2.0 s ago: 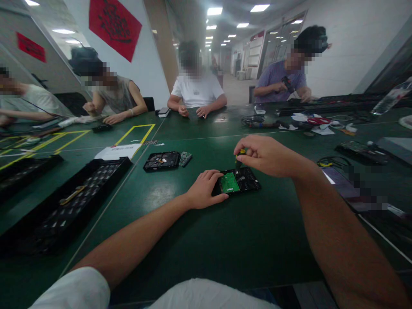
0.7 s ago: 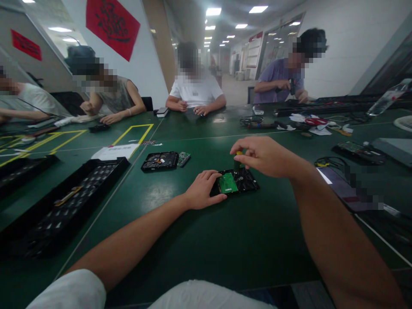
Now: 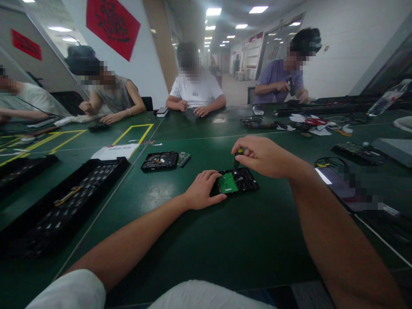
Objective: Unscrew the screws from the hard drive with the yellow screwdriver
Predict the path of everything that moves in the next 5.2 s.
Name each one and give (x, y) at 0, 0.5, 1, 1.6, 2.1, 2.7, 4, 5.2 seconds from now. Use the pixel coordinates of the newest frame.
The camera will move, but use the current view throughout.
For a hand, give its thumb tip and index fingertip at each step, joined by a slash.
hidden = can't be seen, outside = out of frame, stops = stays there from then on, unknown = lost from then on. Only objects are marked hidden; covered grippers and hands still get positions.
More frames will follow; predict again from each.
yellow and black screwdriver: (238, 158) (237, 158) (237, 158) (237, 158) (237, 158) (242, 160) (253, 161) (256, 163)
hard drive with green circuit board: (234, 182) (234, 182) (234, 182) (234, 182) (234, 182) (234, 182) (233, 181) (226, 176)
right hand: (239, 156)/(234, 155) (237, 156)/(233, 156) (237, 156)/(235, 158) (237, 156)/(233, 159) (233, 160)/(233, 157) (240, 161)/(239, 159) (254, 162)/(252, 159) (257, 165)/(256, 164)

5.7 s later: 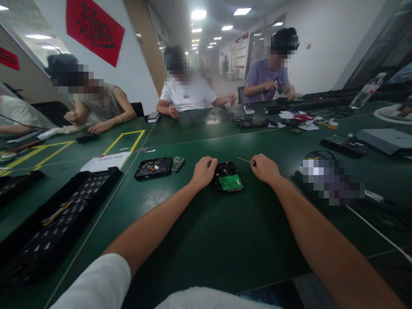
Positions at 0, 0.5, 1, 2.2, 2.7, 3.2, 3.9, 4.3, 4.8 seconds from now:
yellow and black screwdriver: (250, 162) (252, 160) (245, 165) (238, 169) (238, 170) (236, 171) (234, 172) (235, 172) (236, 169)
left hand: (216, 159)/(217, 164) (215, 172)/(216, 169) (214, 179)/(217, 181) (226, 200)/(228, 180) (228, 208)/(233, 190) (228, 208)/(233, 191) (228, 207)/(234, 189) (227, 207)/(229, 186) (230, 210)/(232, 187)
right hand: (252, 164)/(251, 163) (252, 161)/(252, 161) (241, 168)/(241, 170) (234, 175)/(234, 176) stops

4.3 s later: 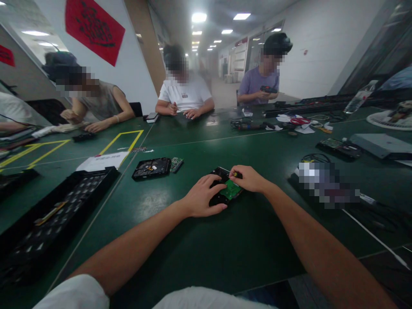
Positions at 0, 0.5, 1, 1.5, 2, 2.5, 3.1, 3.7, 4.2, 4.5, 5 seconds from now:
yellow and black screwdriver: (234, 173) (235, 170) (235, 171) (234, 172) (235, 169) (243, 156) (241, 157) (243, 156) (241, 157) stops
left hand: (225, 207)/(228, 186) (228, 210)/(231, 188) (228, 209)/(231, 188) (228, 209)/(231, 188) (228, 212)/(231, 187) (229, 210)/(219, 175) (228, 210)/(222, 176) (227, 210)/(224, 178) (228, 210)/(225, 182) stops
right hand: (232, 178)/(231, 178) (232, 177)/(231, 178) (232, 176)/(231, 177) (232, 177)/(232, 177) (233, 175)/(234, 171) (240, 158)/(246, 150) (238, 159)/(240, 146) stops

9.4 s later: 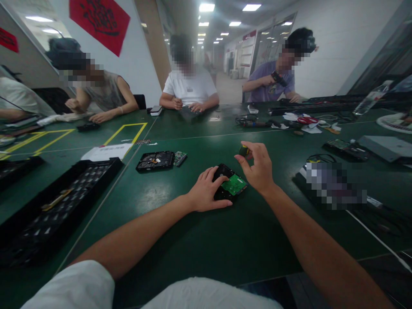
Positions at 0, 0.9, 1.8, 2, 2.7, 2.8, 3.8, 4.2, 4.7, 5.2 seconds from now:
left hand: (231, 205)/(228, 178) (231, 205)/(228, 179) (232, 205)/(229, 179) (231, 206)/(228, 178) (231, 205)/(228, 178) (231, 205)/(228, 178) (231, 205)/(228, 178) (231, 205)/(228, 178) (232, 206)/(229, 177) (237, 213)/(243, 188)

